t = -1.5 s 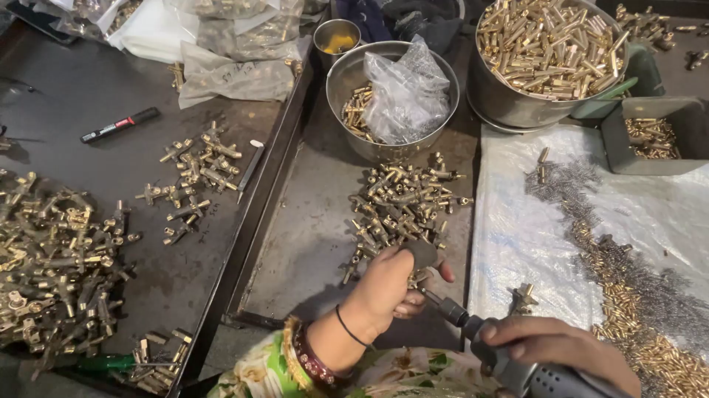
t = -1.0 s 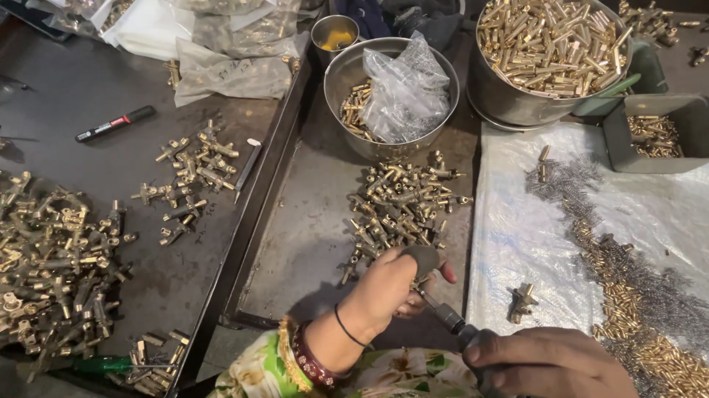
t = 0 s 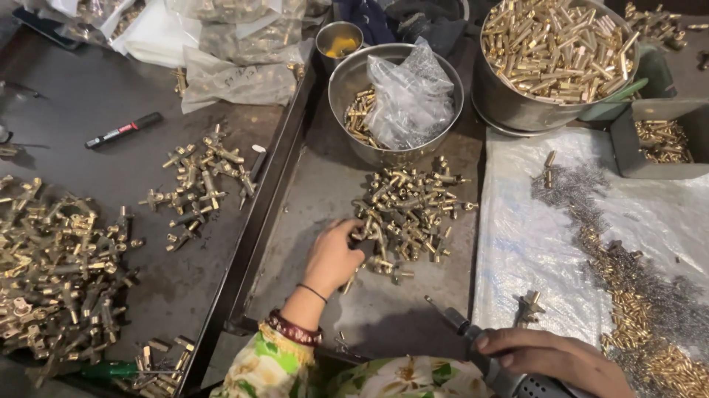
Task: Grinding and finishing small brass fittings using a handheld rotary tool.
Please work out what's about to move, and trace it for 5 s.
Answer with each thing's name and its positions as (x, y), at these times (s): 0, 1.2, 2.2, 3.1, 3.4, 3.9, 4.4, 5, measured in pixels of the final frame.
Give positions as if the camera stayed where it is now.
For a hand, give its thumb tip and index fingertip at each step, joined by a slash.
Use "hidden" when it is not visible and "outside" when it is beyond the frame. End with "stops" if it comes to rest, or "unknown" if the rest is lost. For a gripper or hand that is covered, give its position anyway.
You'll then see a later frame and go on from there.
grey handheld rotary tool: (518, 379) (556, 362) (514, 378) (541, 373) (563, 346) (560, 349) (550, 346) (542, 353)
brass valve fitting: (358, 235) (413, 280) hidden hidden hidden hidden hidden hidden
brass valve fitting: hidden hidden (368, 252) (413, 284) (409, 291) (418, 293) hidden hidden
brass valve fitting: (350, 280) (350, 280) (350, 280) (350, 280) (350, 280) (350, 280) (348, 285) (369, 283)
left hand: (360, 247)/(359, 224) (410, 239)/(437, 280) (360, 270)/(366, 237) (411, 246)/(431, 281) (400, 253)/(432, 272) (410, 267)/(434, 278) (333, 277)/(356, 261) (370, 263)/(379, 254)
right hand: (531, 376)/(510, 365) (519, 376)/(532, 331) (527, 382)/(499, 356) (505, 376)/(515, 339) (527, 367)/(534, 313) (519, 365)/(529, 313) (510, 360)/(529, 314) (503, 358)/(522, 313)

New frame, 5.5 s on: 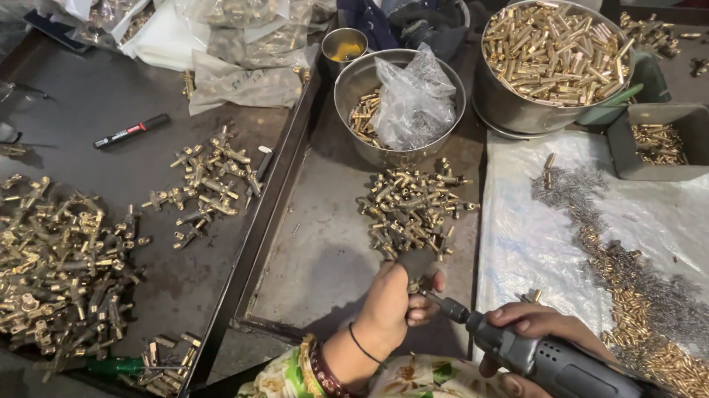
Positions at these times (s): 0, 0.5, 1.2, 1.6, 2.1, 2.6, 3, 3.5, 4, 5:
grey handheld rotary tool: (541, 360) (543, 354) (546, 343) (550, 349) (524, 380) (539, 376) (513, 381) (538, 355) (553, 350) (572, 326)
brass valve fitting: (418, 286) (234, 159) hidden hidden hidden hidden hidden hidden hidden hidden
brass valve fitting: hidden hidden (411, 273) (419, 279) (426, 289) hidden hidden hidden hidden hidden
brass valve fitting: hidden hidden hidden hidden hidden hidden (382, 176) (390, 258) (412, 280) (299, 246)
left hand: (422, 252)/(434, 286) (276, 187)/(260, 167) (415, 252)/(422, 260) (422, 243)/(439, 280) (437, 265)/(450, 288) (335, 225)/(337, 219) (385, 196)/(387, 174) (397, 238)/(398, 242) (411, 238)/(439, 278) (342, 245)/(347, 217)
right hand: (503, 365)/(517, 324) (507, 358)/(520, 318) (504, 350)/(524, 310) (515, 362)/(528, 314) (532, 383)/(520, 374) (549, 372)/(526, 355) (520, 379)/(500, 362) (498, 358)/(517, 321) (514, 362)/(526, 315) (550, 348)/(545, 296)

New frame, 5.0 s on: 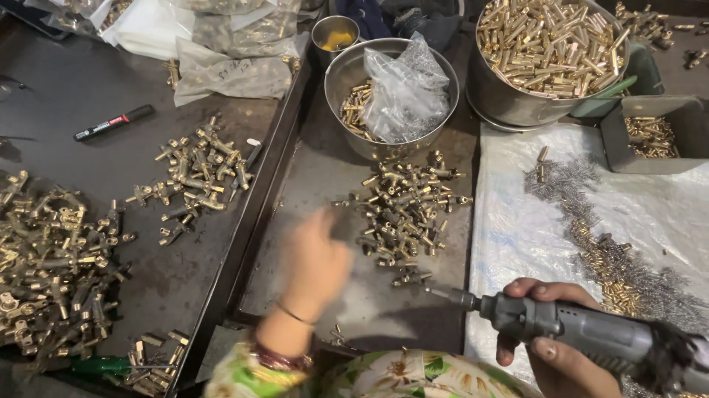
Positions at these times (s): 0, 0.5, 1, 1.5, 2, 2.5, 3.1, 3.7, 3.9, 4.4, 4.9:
grey handheld rotary tool: (567, 326) (546, 340) (537, 335) (548, 338) (570, 315) (559, 326) (564, 338) (550, 368) (534, 378) (516, 387) (543, 386)
brass valve fitting: (288, 244) (230, 227) stops
brass valve fitting: (351, 202) (357, 198) (409, 282) (411, 273) (425, 278) (425, 279) (417, 282) (415, 286) (413, 291) (413, 300) (408, 306)
left hand: (335, 241)/(339, 213) (353, 216)/(363, 191) (421, 254)/(426, 277) (409, 236)/(431, 276) (414, 254)/(437, 261) (416, 266)/(438, 265) (411, 244)/(441, 263) (416, 256)/(441, 268) (430, 258)/(442, 283) (421, 281)/(446, 291) (430, 277)/(448, 298)
right hand: (544, 348)/(540, 295) (503, 355)/(515, 313) (497, 352)/(509, 308) (509, 355)/(521, 308) (544, 326)/(531, 285) (533, 347)/(526, 294) (535, 360)/(537, 306) (508, 374)/(522, 334) (543, 370)/(517, 353) (527, 388)/(511, 379) (567, 377)/(529, 364)

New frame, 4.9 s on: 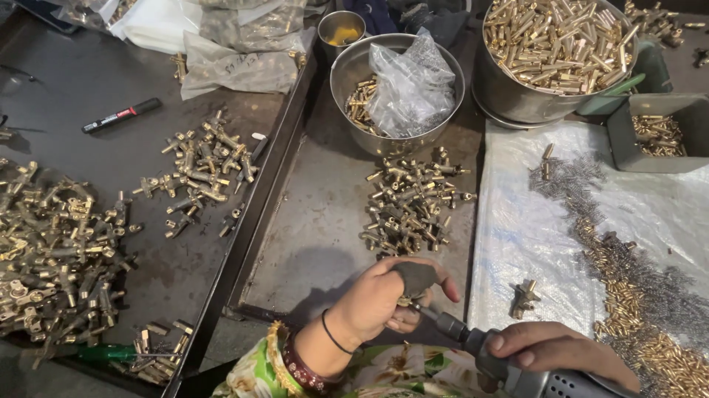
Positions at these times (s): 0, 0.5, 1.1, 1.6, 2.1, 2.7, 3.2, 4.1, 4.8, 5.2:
grey handheld rotary tool: (541, 380) (519, 383) (519, 380) (503, 384) (525, 374) (535, 368) (521, 379) (536, 376) (516, 387) (519, 388)
brass valve fitting: hidden hidden hidden (383, 248) (404, 282) (416, 280) (420, 293) (414, 287) (419, 293) (418, 299)
left hand: (429, 272)/(447, 292) (428, 265)/(447, 285) (374, 254)/(400, 255) (372, 265)/(385, 241) (416, 263)/(424, 265) (417, 242)/(435, 281) (429, 264)/(442, 286) (422, 256)/(439, 276) (425, 268)/(441, 286) (432, 271)/(449, 294)
right hand: (565, 371)/(527, 358) (525, 387)/(515, 376) (533, 373)/(508, 363) (515, 380)/(492, 364) (490, 379)/(502, 346) (496, 374)/(511, 335) (518, 378)/(500, 355) (521, 378)/(513, 346) (518, 379)/(502, 368) (530, 385)/(507, 370)

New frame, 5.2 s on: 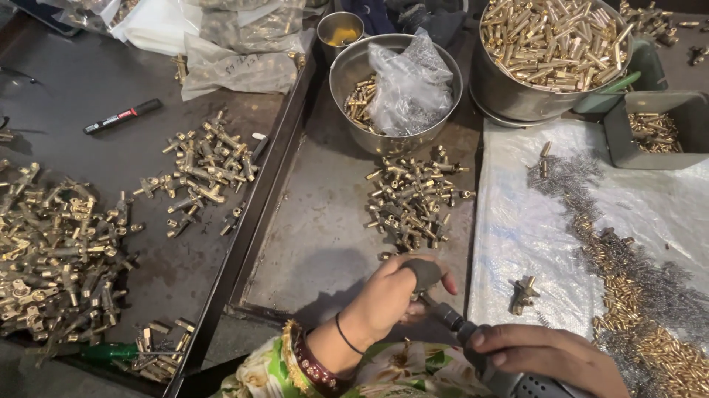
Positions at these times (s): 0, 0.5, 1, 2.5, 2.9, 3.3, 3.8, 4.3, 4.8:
grey handheld rotary tool: (516, 380) (518, 373) (503, 376) (507, 366) (524, 348) (534, 346) (517, 367) (507, 380) (506, 370)
brass valve fitting: hidden hidden (380, 242) (381, 264) (409, 283) (410, 269) (420, 274) (418, 288) hidden
left hand: (430, 267)/(447, 290) (320, 202)/(328, 173) (367, 259)/(366, 236) (390, 242)/(395, 245) (417, 251)/(426, 277) (406, 233)/(429, 266) (424, 245)/(436, 271) (432, 260)/(442, 283) (350, 226)/(357, 194)
right hand: (526, 377)/(504, 363) (496, 377)/(498, 346) (506, 373)/(487, 352) (475, 372)/(488, 336) (488, 354)/(501, 318) (498, 353)/(514, 315) (486, 373)/(498, 344) (503, 376)/(490, 364) (499, 367)/(488, 347)

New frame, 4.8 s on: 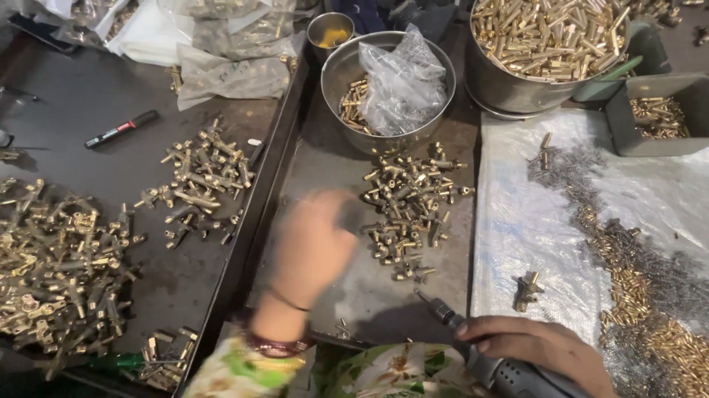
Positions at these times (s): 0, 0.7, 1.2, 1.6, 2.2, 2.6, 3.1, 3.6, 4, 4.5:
grey handheld rotary tool: (503, 374) (510, 353) (523, 350) (537, 336) (542, 345) (530, 348) (514, 370) (495, 383) (524, 377) (517, 380)
brass valve fitting: hidden (400, 284) (402, 275) (411, 279) (404, 280) (401, 283) (404, 289) (407, 299) (406, 288) (407, 296)
left hand: (342, 230)/(348, 198) (409, 257)/(413, 274) (396, 238)/(422, 275) (398, 259)/(420, 260) (397, 249)/(422, 265) (394, 244)/(425, 266) (406, 262)/(428, 270) (421, 269)/(435, 291) (414, 251)/(438, 283) (421, 263)/(437, 285)
right hand: (496, 371)/(484, 350) (478, 361)/(488, 325) (483, 360)/(499, 321) (502, 355)/(512, 306) (503, 362)/(517, 314) (491, 356)/(507, 317) (493, 374)/(496, 346) (496, 387)/(483, 376) (547, 370)/(511, 353) (519, 370)/(504, 358)

